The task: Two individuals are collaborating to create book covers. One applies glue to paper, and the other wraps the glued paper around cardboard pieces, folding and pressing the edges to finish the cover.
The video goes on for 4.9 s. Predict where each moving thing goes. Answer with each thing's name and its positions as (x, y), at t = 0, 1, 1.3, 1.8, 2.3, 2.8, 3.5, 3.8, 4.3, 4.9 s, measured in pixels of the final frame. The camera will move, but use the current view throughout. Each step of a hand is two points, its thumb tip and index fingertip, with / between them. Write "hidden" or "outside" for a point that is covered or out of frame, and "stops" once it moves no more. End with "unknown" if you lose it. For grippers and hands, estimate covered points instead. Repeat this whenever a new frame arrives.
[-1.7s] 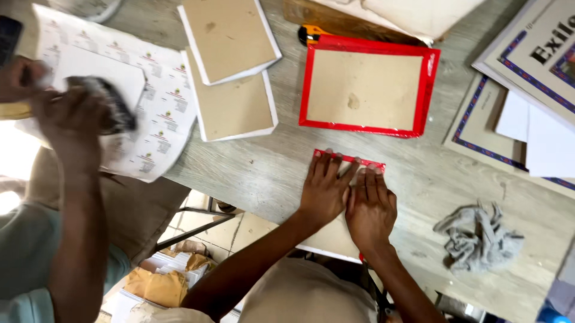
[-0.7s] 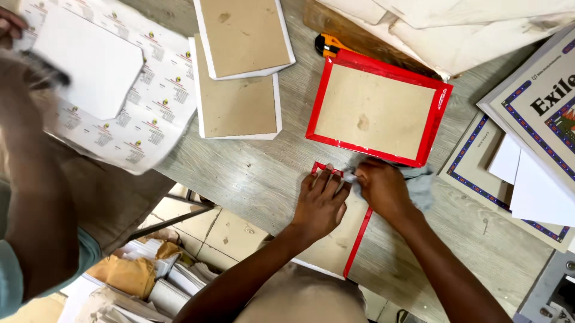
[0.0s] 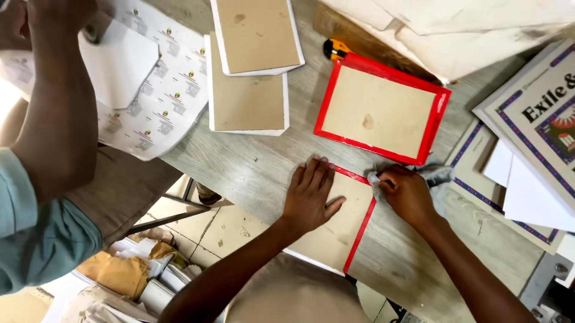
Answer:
gray cloth rag: (433, 179) (389, 171) (382, 162) (428, 190) (455, 237) (450, 277) outside stops
red paper-wrapped cardboard cover: (331, 220) (329, 222) (325, 220) (333, 216) (330, 221) (321, 239) (322, 262) (340, 275) (362, 282) (360, 284)
left hand: (346, 200)/(332, 167) (342, 196)/(331, 168) (343, 199)/(329, 176) (343, 199)/(329, 174) (287, 244)/(281, 255) (288, 244)/(293, 244) (324, 226)/(315, 222) (346, 229)/(328, 228) (367, 231)/(353, 232) (361, 223)/(357, 232)
right hand: (378, 183)/(381, 183) (340, 168)/(350, 173) (340, 167)/(350, 174) (391, 193)/(400, 202) (440, 253)/(434, 250) (451, 259)/(456, 245) (327, 217)/(322, 210) (344, 222)/(341, 225) (362, 229)/(363, 233) (366, 229)/(363, 233)

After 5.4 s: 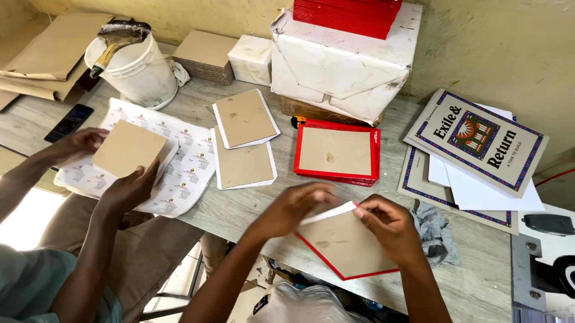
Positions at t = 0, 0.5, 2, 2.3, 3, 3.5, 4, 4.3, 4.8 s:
red paper-wrapped cardboard cover: (349, 240) (337, 232) (315, 258) (318, 236) (314, 230) (317, 236) (322, 248) stops
left hand: (323, 199)/(336, 198) (303, 211)/(292, 229) (306, 204)/(305, 224) (294, 197)/(294, 211) (288, 189)/(279, 208) (287, 187)/(286, 205) (300, 204)/(304, 208) (298, 205)/(304, 202) (304, 215)/(303, 202)
right hand: (358, 210)/(357, 214) (388, 203)/(382, 201) (321, 214)/(318, 211) (348, 195)/(340, 184) (358, 215)/(348, 218) (353, 213)/(348, 211) (352, 213)/(349, 210) (352, 210)/(349, 207) (349, 206)/(349, 204)

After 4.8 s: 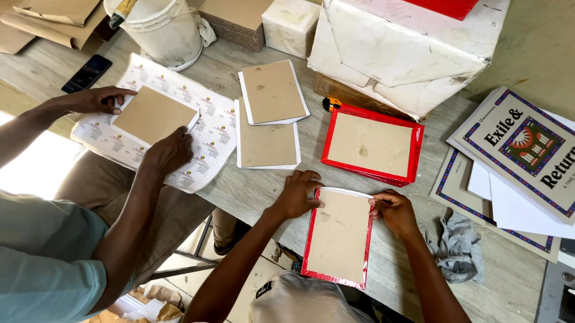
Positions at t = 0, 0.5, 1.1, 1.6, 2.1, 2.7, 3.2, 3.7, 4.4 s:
gray cloth rag: (456, 249) (456, 249) (456, 249) (432, 208) (368, 180) (376, 186) (345, 177) (331, 174) (438, 217)
left hand: (322, 204)/(322, 190) (331, 211)/(332, 200) (339, 215)/(345, 199) (335, 218)/(343, 204) (339, 215)/(342, 204) (337, 216)/(326, 191) (338, 219)/(322, 200) (338, 214)/(324, 203) (314, 223)/(307, 225)
right hand: (371, 201)/(371, 197) (344, 215)/(356, 197) (358, 223)/(365, 212) (411, 229)/(416, 219) (364, 203)/(364, 203) (370, 206)/(371, 205) (336, 200)/(339, 199) (325, 193)/(326, 192) (435, 243)/(434, 233)

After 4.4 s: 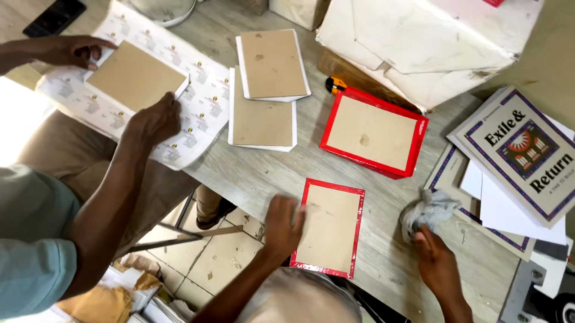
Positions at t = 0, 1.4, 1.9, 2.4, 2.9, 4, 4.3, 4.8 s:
gray cloth rag: (428, 212) (469, 230) (469, 230) (469, 230) (469, 230) (469, 230) (469, 230) (464, 242)
red paper-wrapped cardboard cover: (328, 228) (346, 207) (374, 132) (375, 135) (376, 185) (369, 136) (374, 129) (374, 129)
cardboard cover with white paper flaps: (262, 118) (262, 118) (262, 118) (262, 118) (262, 118) (262, 118) (262, 120) (274, 125)
left hand: (305, 208)/(296, 209) (294, 153)/(306, 168) (331, 113)/(329, 110) (347, 132)/(338, 111) (332, 176)/(336, 166) (346, 101)/(333, 88) (243, 119)/(218, 112) (249, 136)/(253, 129)
right hand: (421, 237)/(420, 226) (381, 227)/(373, 237) (372, 163)/(381, 145) (396, 160)/(414, 154) (403, 201)/(410, 194) (408, 140)/(419, 136) (435, 189)/(433, 188) (437, 231)/(441, 228)

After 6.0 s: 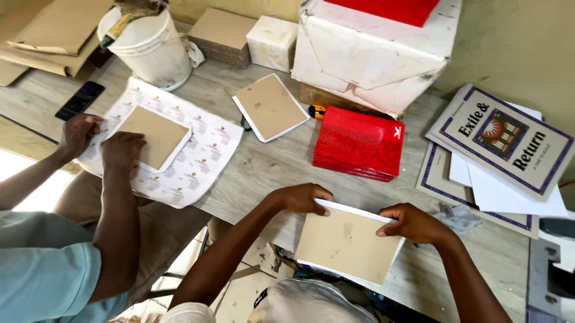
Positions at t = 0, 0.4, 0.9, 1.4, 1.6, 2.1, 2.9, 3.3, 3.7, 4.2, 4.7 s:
cardboard cover with white paper flaps: (348, 242) (349, 247) (351, 223) (356, 210) (358, 211) (359, 210) (358, 215) (363, 217) (360, 221) stops
left hand: (326, 216)/(330, 212) (327, 215)/(319, 215) (328, 195)/(325, 185) (341, 200)/(346, 185) (347, 203)/(354, 190) (356, 207)/(358, 191) (361, 213)/(350, 192) (362, 229)/(343, 189) (361, 228)/(342, 190) (360, 224)/(360, 192) (361, 221)/(362, 194)
right hand: (380, 237)/(368, 228) (380, 237)/(374, 227) (381, 216)/(383, 205) (362, 207)/(378, 201) (365, 205)/(380, 195) (361, 204)/(372, 197) (362, 207)/(375, 197) (369, 213)/(387, 200) (369, 218)/(385, 207) (361, 216)/(380, 198) (388, 292)/(378, 288)

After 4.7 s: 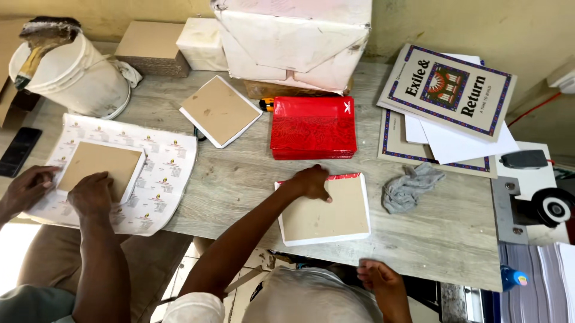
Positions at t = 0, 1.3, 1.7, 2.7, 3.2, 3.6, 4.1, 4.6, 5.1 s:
cardboard cover with white paper flaps: (323, 209) (330, 226) (327, 215) (325, 212) stops
left hand: (330, 204)/(327, 177) (295, 211)/(302, 201) (295, 193)/(297, 181) (339, 200)/(341, 188) (338, 202)/(332, 183) (335, 208)/(316, 186) (333, 209)/(322, 186) (336, 215)/(310, 186) (334, 213)/(312, 182)
right hand: (371, 265)/(361, 263) (358, 208)/(349, 196) (356, 197)/(356, 187) (339, 199)/(345, 183) (340, 197)/(346, 185) (337, 205)/(343, 184) (334, 202)/(343, 183) (339, 194)/(351, 184) (341, 230)/(338, 222)

